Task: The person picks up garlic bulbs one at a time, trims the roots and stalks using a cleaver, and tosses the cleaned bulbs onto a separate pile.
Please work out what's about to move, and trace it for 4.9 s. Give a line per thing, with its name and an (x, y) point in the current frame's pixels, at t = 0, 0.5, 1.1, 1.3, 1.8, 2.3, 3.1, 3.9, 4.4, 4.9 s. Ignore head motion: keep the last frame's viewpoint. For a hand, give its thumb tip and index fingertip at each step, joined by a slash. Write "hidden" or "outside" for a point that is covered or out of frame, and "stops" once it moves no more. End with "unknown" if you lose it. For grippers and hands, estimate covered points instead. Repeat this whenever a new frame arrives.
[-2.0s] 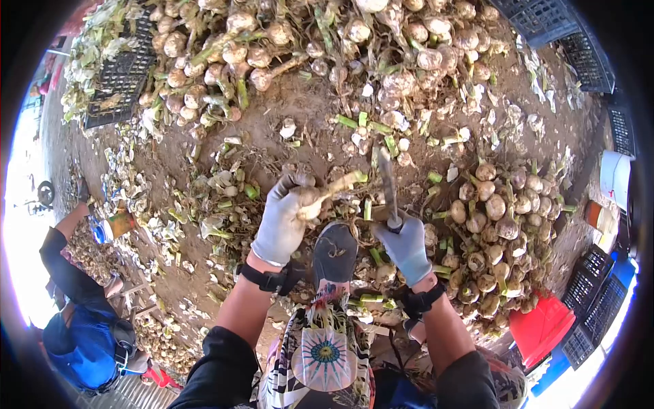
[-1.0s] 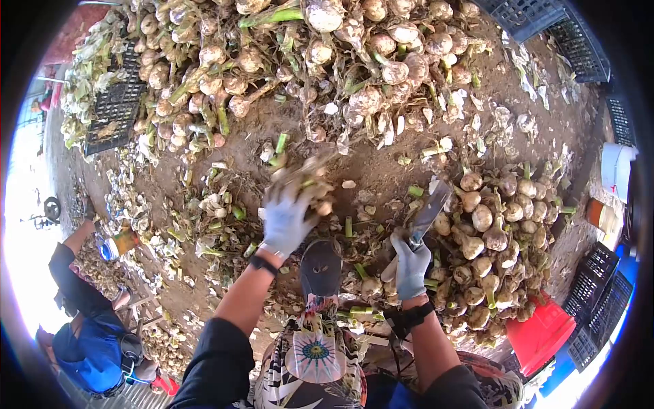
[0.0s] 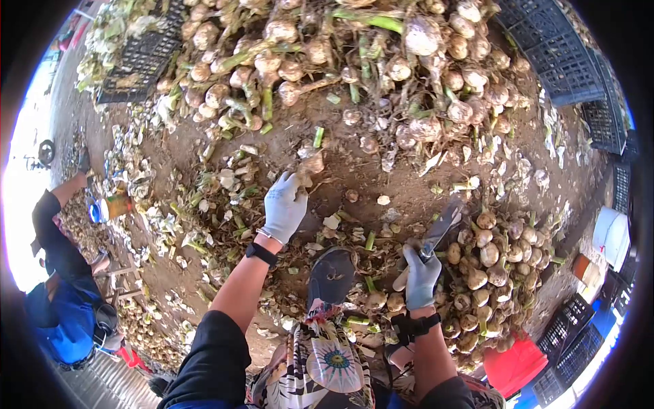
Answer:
steel cleaver: (439, 230) (444, 232) (432, 249) (422, 243) (372, 197) (375, 203) (484, 233) (478, 230) (464, 227) (341, 266)
small dirty garlic bulb: (311, 164) (314, 154) (314, 184) (314, 193) (314, 213) (287, 218) hidden hidden hidden hidden
round cream garlic bulb: hidden hidden hidden hidden hidden hidden hidden hidden (399, 250) (364, 246)
large pinkish garlic bulb: (425, 130) (425, 130) hidden hidden hidden hidden hidden (431, 187) (393, 203) (393, 203)
small tan garlic bulb: hidden hidden hidden hidden hidden hidden hidden (359, 197) (330, 198) (330, 198)
left hand: (308, 190)/(307, 175) (315, 157)/(307, 147) (312, 262)/(317, 245) (321, 262)/(328, 239) (314, 220)/(310, 202) (295, 220)/(297, 207) (471, 129)/(474, 105) (387, 220)/(369, 182) (377, 261)/(372, 227) (350, 261)/(360, 230)
right hand: (406, 248)/(409, 244) (409, 251)/(410, 246) (399, 268)/(400, 263) (393, 259)/(396, 256) (350, 234)/(353, 226) (348, 239)/(351, 229) (451, 244)/(450, 240) (438, 252)/(439, 244) (413, 252)/(414, 235) (382, 277)/(384, 263)

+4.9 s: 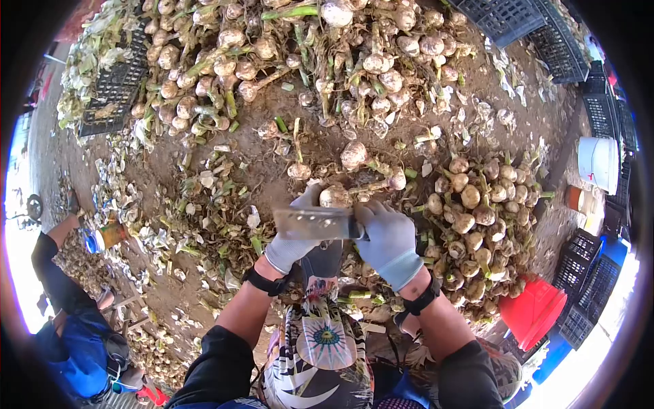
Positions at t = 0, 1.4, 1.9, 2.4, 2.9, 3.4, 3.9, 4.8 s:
steel cleaver: (319, 224) (367, 187) (411, 176) (457, 166) (358, 217) (373, 191) (402, 188) (361, 219)
round cream garlic bulb: (334, 197) (331, 232) (378, 225) hidden hidden hidden hidden hidden
large pinkish garlic bulb: (354, 155) (354, 155) (354, 155) (374, 172) (355, 199) (361, 245) (340, 206) (506, 256)
left hand: (322, 212)/(328, 187) (331, 225)/(331, 209) (378, 227)/(381, 216) (381, 184)/(367, 159) (356, 233)/(352, 192) (364, 262)/(370, 222) (340, 210)/(347, 192) (493, 263)/(510, 226)
right hand: (361, 227)/(359, 212) (358, 230)/(360, 219) (344, 246)/(344, 245) (421, 189)/(417, 190) (385, 226)/(387, 212) (394, 221)/(391, 214) (363, 227)/(362, 214) (347, 254)/(339, 249)

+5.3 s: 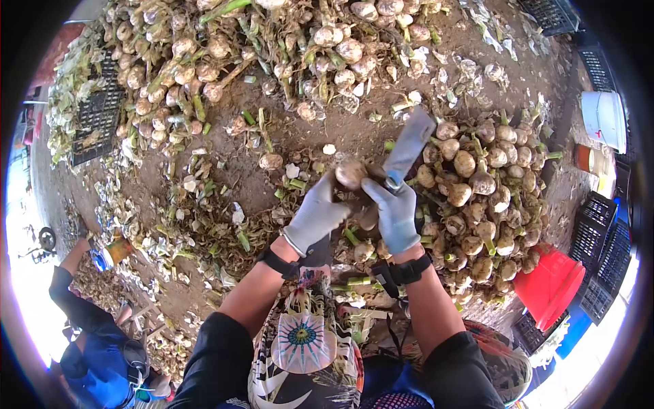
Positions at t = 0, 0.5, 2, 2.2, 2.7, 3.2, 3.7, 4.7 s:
steel cleaver: (408, 148) (305, 196) (338, 168) (384, 167) (326, 183) (290, 217) (344, 183) (322, 194)
purple-tinged garlic bulb: (349, 173) (316, 173) (492, 264) hidden hidden hidden hidden hidden
small tan garlic bulb: (271, 162) (271, 162) (271, 162) (270, 158) (296, 191) (306, 194) (312, 215) (289, 200)
left hand: (353, 199)/(353, 174) (322, 204)/(315, 178) (376, 224)/(414, 194) (256, 172)/(270, 153) (306, 210)/(297, 173) (309, 216)/(300, 193) (324, 230)/(320, 201) (286, 187)/(289, 183)
right hand: (366, 181)/(367, 168) (355, 206)/(355, 195) (341, 221)/(344, 211) (362, 205)/(362, 203) (322, 206)/(329, 195) (335, 225)/(330, 210) (354, 211)/(356, 201) (340, 222)/(345, 217)

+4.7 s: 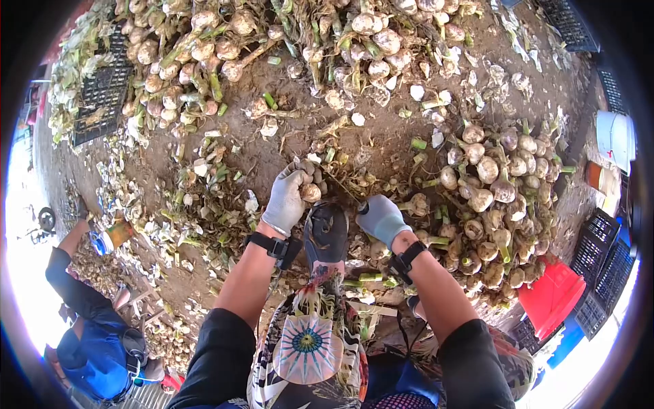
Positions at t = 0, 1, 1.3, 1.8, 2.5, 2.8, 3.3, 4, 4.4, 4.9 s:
steel cleaver: (342, 187) (363, 177) (343, 186) (338, 191) (294, 120) (280, 116) (275, 107) (264, 109) (286, 130) (313, 108)
small tan garlic bulb: (311, 192) (306, 213) (299, 193) (283, 209) (239, 131) hidden hidden hidden (233, 132) (332, 126)
small brownish garlic bulb: (256, 107) (256, 107) (256, 107) (256, 107) hidden hidden hidden (239, 105) stops
left hand: (309, 178)/(312, 174) (300, 189)/(296, 186) (293, 176)/(294, 170) (285, 197)/(279, 183) (238, 120)/(233, 113) (251, 114)/(243, 106) (245, 112)/(231, 98) (249, 117)/(243, 113) (235, 118)/(230, 112) (366, 134)/(340, 100)
right hand: (360, 217)/(364, 213) (353, 220)/(354, 212) (354, 220)/(365, 219) (363, 223)/(370, 213) (305, 164)/(318, 160) (292, 155)/(307, 150) (278, 146)/(289, 142) (278, 144)/(294, 141) (292, 172)/(300, 166) (330, 168)/(327, 168)

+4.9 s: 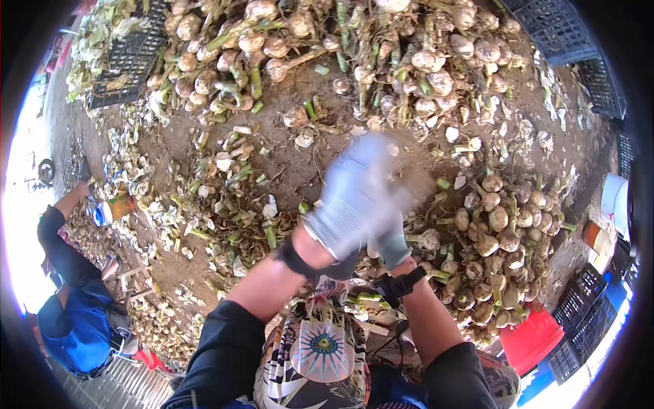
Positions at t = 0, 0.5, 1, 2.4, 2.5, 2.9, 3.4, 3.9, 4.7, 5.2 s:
steel cleaver: (356, 132) (407, 118) (327, 214) (360, 204) (368, 193) (476, 186) (500, 172) (446, 172) (347, 223) (346, 222)
small brownish garlic bulb: (296, 117) (364, 166) (346, 186) (310, 235) (421, 263) hidden hidden hidden hidden hidden
muddy garlic bulb: hidden hidden hidden hidden hidden hidden (426, 129) (383, 204) (357, 200) (351, 209)
garlic bulb with thin stalk: hidden hidden hidden hidden hidden hidden (370, 69) (322, 116) stops
left hand: (417, 182)/(399, 142) (369, 180)/(364, 145) (342, 206)/(338, 178) (278, 189)/(301, 221) (423, 271)/(434, 239) (483, 120)/(491, 82) (381, 141)/(389, 117) (374, 225)/(354, 198) (362, 226)/(355, 185) (356, 240)/(356, 201)
right hand: (366, 198)/(362, 196) (374, 163)/(373, 153) (376, 224)/(374, 212) (360, 239)/(363, 232) (377, 242)/(371, 236) (439, 202)/(439, 199) (462, 185)/(461, 179) (398, 202)/(397, 187) (389, 229)/(385, 210) (380, 234)/(382, 222)

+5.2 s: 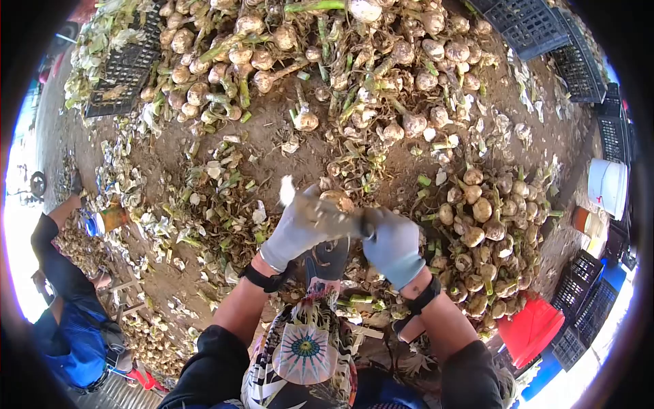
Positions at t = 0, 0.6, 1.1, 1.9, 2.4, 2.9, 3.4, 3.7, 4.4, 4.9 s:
steel cleaver: (332, 218) (391, 221) (405, 180) (323, 214) (373, 185) (387, 207) (440, 197) (438, 161) (326, 214) (336, 221)
garlic bulb with thin stalk: (306, 121) (306, 121) (306, 122) (338, 194) (330, 211) (461, 259) hidden hidden hidden hidden
pinkish garlic bulb with dry stalk: (414, 124) (414, 124) (414, 124) (414, 124) (414, 124) (405, 125) (395, 126) (367, 188) (341, 190) (344, 201)
left hand: (341, 230)/(340, 195) (346, 238)/(354, 227) (296, 129)/(306, 113) (342, 221)/(336, 192) (342, 235)/(347, 220) (429, 266)/(448, 226) (388, 144)/(394, 127) (375, 207)/(359, 160) (344, 221)/(330, 172) (341, 236)/(327, 184)
right hand: (365, 227)/(366, 216) (382, 232)/(388, 226) (381, 214)/(380, 210) (368, 224)/(363, 211) (371, 221)/(373, 210) (371, 242)/(368, 233) (409, 220)/(409, 219) (390, 192)/(384, 187) (371, 223)/(368, 212) (369, 230)/(367, 217)

